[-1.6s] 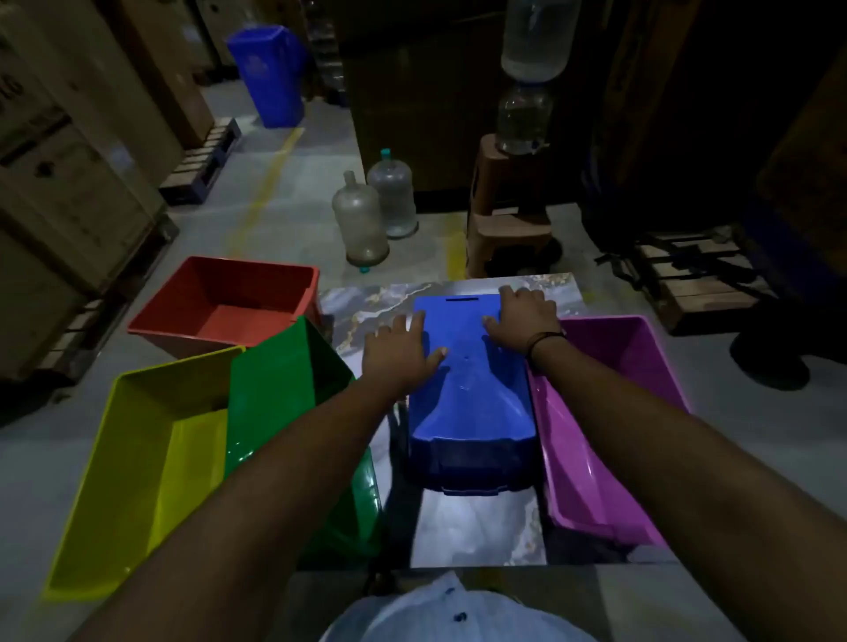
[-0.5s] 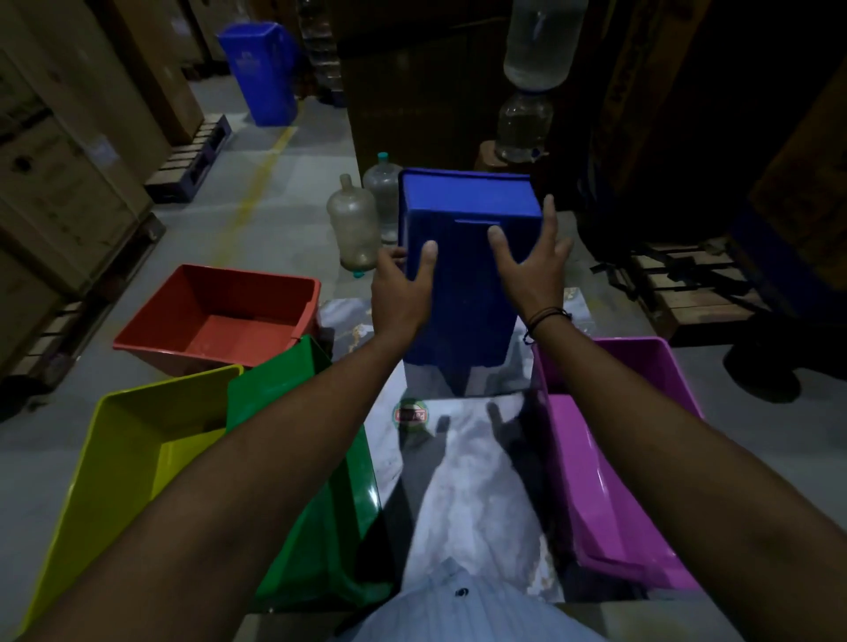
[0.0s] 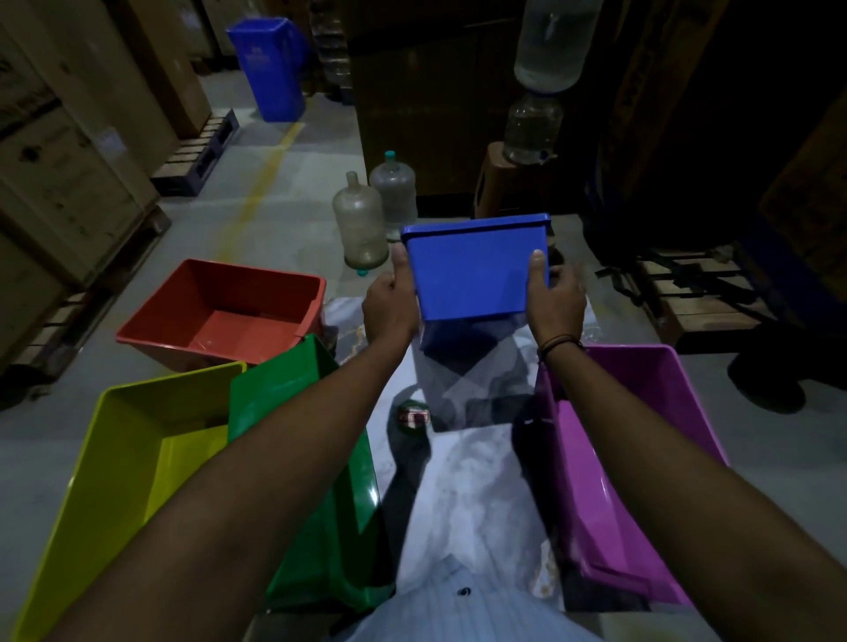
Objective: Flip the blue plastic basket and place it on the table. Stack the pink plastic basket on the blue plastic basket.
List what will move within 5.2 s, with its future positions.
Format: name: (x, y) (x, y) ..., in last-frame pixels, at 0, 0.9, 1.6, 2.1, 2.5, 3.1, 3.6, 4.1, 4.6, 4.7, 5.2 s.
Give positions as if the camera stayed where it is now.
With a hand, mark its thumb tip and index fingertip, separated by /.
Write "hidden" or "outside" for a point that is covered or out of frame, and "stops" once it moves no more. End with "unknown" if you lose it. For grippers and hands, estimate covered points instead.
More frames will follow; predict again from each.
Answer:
blue plastic basket: (476, 269) (479, 314) (454, 324) (454, 331) (464, 329) (504, 304) (523, 302) (524, 299) (528, 306) stops
left hand: (399, 246)/(422, 287) (402, 263)/(409, 290) (445, 357)/(366, 354) (401, 377)/(367, 336) (421, 362)/(398, 335) (433, 351)/(432, 347) (449, 360)/(451, 327) (454, 361)/(466, 324) (507, 397)/(522, 363) (524, 402)/(537, 374) (571, 429)/(558, 404)
right hand: (538, 252)/(539, 276) (540, 276)/(555, 249) (468, 404)/(488, 402) (480, 386)/(479, 369) (490, 358)/(501, 356) (515, 334)/(530, 331) (531, 331)/(549, 332) (521, 354)/(541, 343) (556, 387)/(573, 372) (572, 401)/(588, 386) (680, 479)/(703, 457)

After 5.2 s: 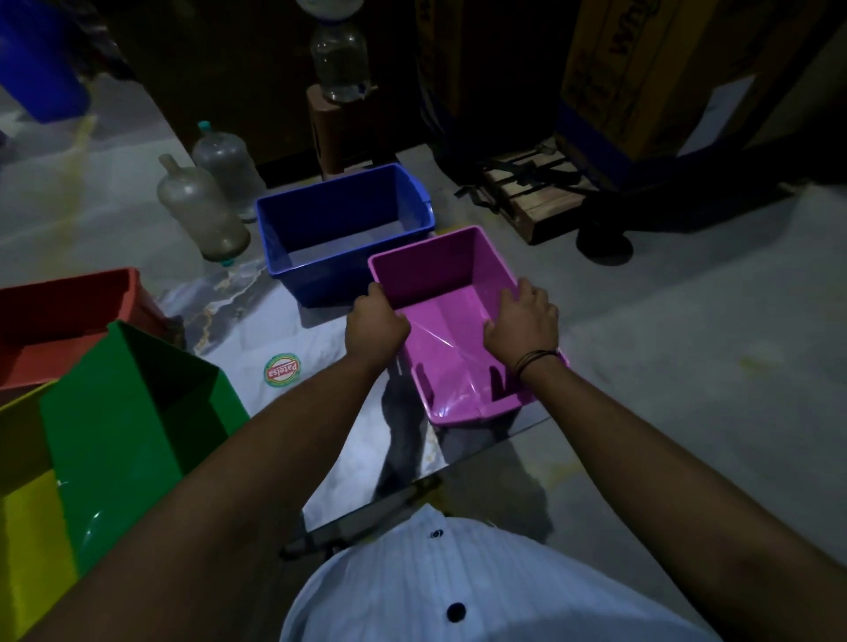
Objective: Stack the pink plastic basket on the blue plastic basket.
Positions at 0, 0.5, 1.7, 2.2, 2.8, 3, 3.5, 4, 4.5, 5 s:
pink plastic basket: (457, 324) (454, 336) (381, 347) (365, 319) (325, 225) (308, 189) (309, 168) (331, 172) (343, 202) (345, 211)
left hand: (401, 319)/(387, 302) (393, 322)/(388, 332) (274, 319)/(257, 323) (233, 289)/(246, 299) (175, 197)/(190, 186) (173, 183)/(180, 164) (197, 163)/(200, 143) (237, 186)/(241, 159) (257, 219)/(264, 209) (259, 229)/(265, 223)
right hand: (493, 325)/(507, 302) (514, 321)/(509, 296) (459, 309)/(467, 289) (455, 263)/(456, 253) (426, 158)/(426, 147) (411, 125)/(412, 111) (411, 127)/(405, 111) (425, 138)/(418, 125) (428, 180)/(424, 175) (426, 193)/(423, 191)

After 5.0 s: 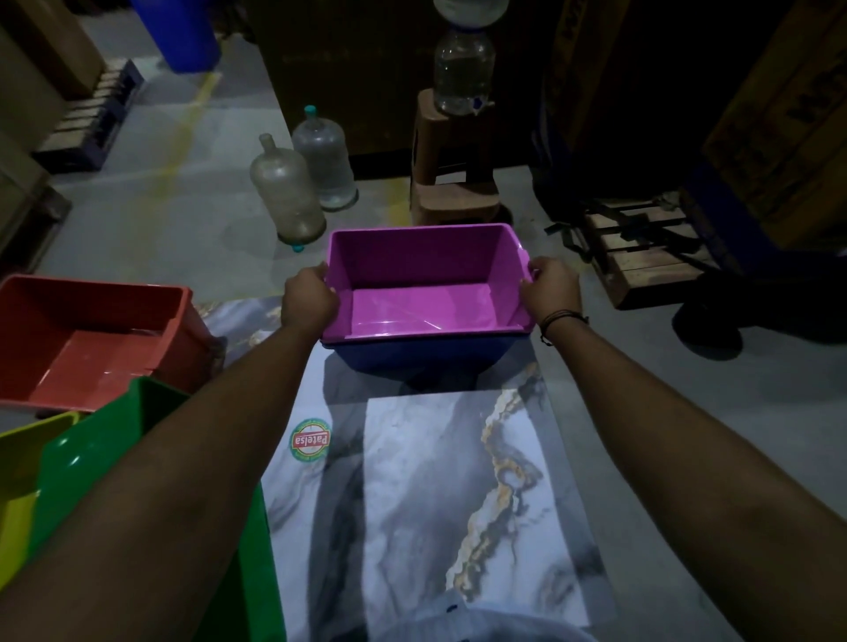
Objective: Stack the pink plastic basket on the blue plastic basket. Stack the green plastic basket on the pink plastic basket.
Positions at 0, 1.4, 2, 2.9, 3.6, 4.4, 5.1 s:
pink plastic basket: (426, 283) (399, 321) stops
green plastic basket: (165, 503) (165, 503) (165, 503) (249, 497) (313, 468) (323, 454) (271, 448)
left hand: (324, 287)/(333, 278) (323, 318)/(302, 297) (156, 415)/(149, 383) (110, 434)/(98, 386) (152, 465)/(134, 471) (172, 473)/(169, 463) (148, 493)/(152, 482)
right hand: (528, 284)/(525, 279) (467, 311)/(480, 286) (257, 420)/(276, 398) (136, 519)/(144, 534) (219, 532)/(246, 529) (364, 525)/(381, 500) (266, 541)/(289, 491)

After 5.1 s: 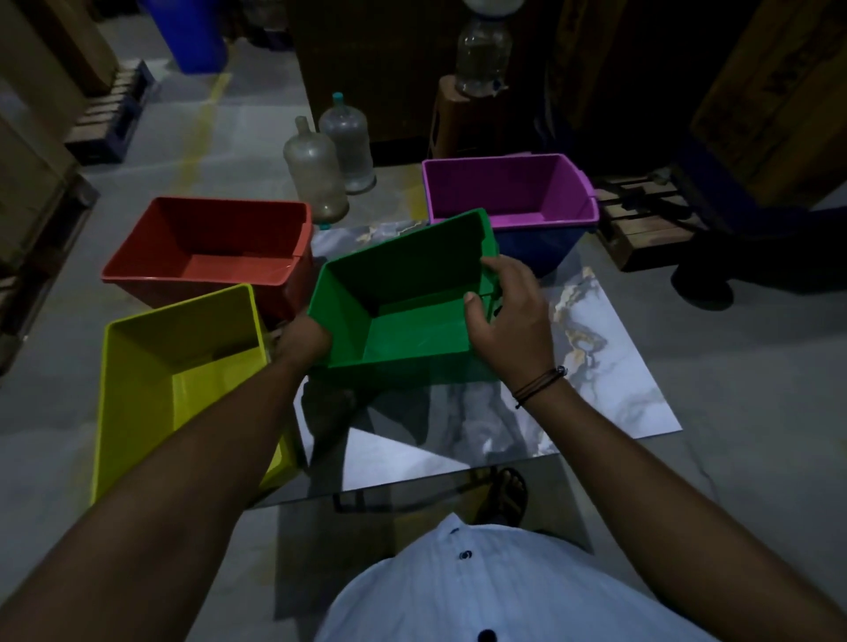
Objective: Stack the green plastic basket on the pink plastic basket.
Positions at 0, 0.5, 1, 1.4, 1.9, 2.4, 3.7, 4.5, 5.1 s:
green plastic basket: (408, 304) (454, 322) (502, 236) (533, 177) (523, 152) (517, 158) (509, 186) stops
left hand: (322, 332)/(315, 333) (359, 280)/(346, 284) (416, 162)/(396, 177) (452, 123)/(442, 129) (430, 122)/(430, 127) (436, 155)/(437, 156) (485, 222)/(445, 198) (473, 237)/(475, 226) (472, 240)/(473, 233)
right hand: (475, 293)/(486, 263) (562, 292)/(557, 278) (634, 231)/(630, 212) (660, 176)/(664, 161) (636, 113)/(635, 103) (610, 133)/(612, 124) (554, 210)/(580, 195) (535, 234)/(539, 221) (549, 227)/(542, 226)

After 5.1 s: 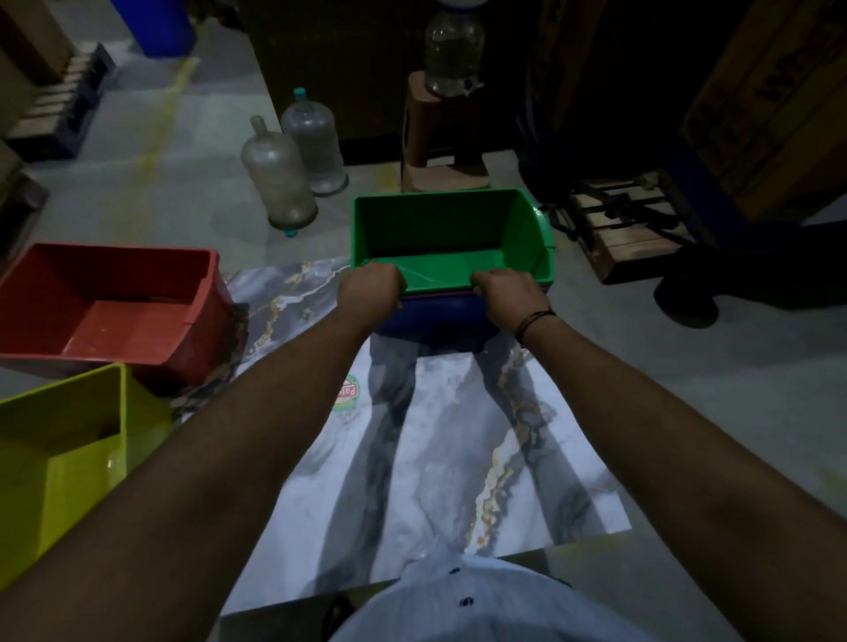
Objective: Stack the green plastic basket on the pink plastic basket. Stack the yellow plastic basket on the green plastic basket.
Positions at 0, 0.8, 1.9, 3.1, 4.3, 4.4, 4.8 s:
yellow plastic basket: (69, 457) (69, 457) (88, 485) (310, 427) (346, 382) (342, 369) (323, 367)
left hand: (395, 307)/(398, 296) (390, 336)/(387, 294) (100, 477)/(78, 498) (165, 447)/(156, 407) (151, 369)/(147, 389) (156, 378)/(160, 396) (196, 423)/(192, 438)
right hand: (488, 289)/(480, 286) (456, 306)/(460, 277) (144, 499)/(153, 456) (375, 395)/(403, 380) (434, 335)/(430, 347) (421, 350)/(436, 329) (307, 432)/(336, 380)

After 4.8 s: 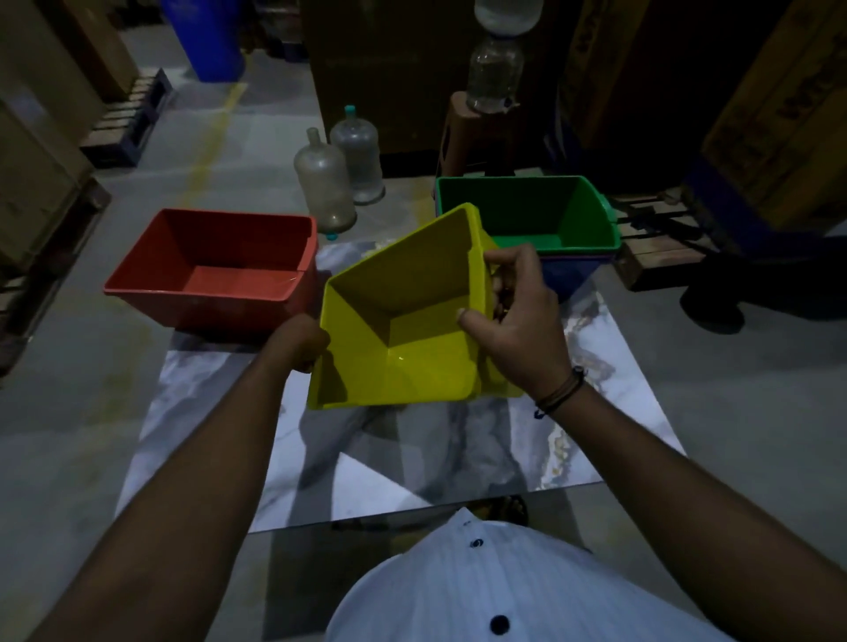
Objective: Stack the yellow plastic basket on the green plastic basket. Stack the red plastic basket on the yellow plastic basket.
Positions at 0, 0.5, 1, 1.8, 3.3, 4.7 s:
yellow plastic basket: (413, 315) (493, 259) (541, 165) (549, 179) (540, 198) (489, 212)
left hand: (315, 349)/(317, 357) (365, 228)/(352, 237) (421, 139)/(426, 135) (511, 197)/(468, 179) (503, 240)/(441, 212) (236, 350)/(220, 334)
right hand: (463, 310)/(489, 269) (617, 175)/(613, 167) (640, 158)/(643, 162) (591, 194)/(631, 170) (574, 231)/(621, 215) (287, 336)/(277, 294)

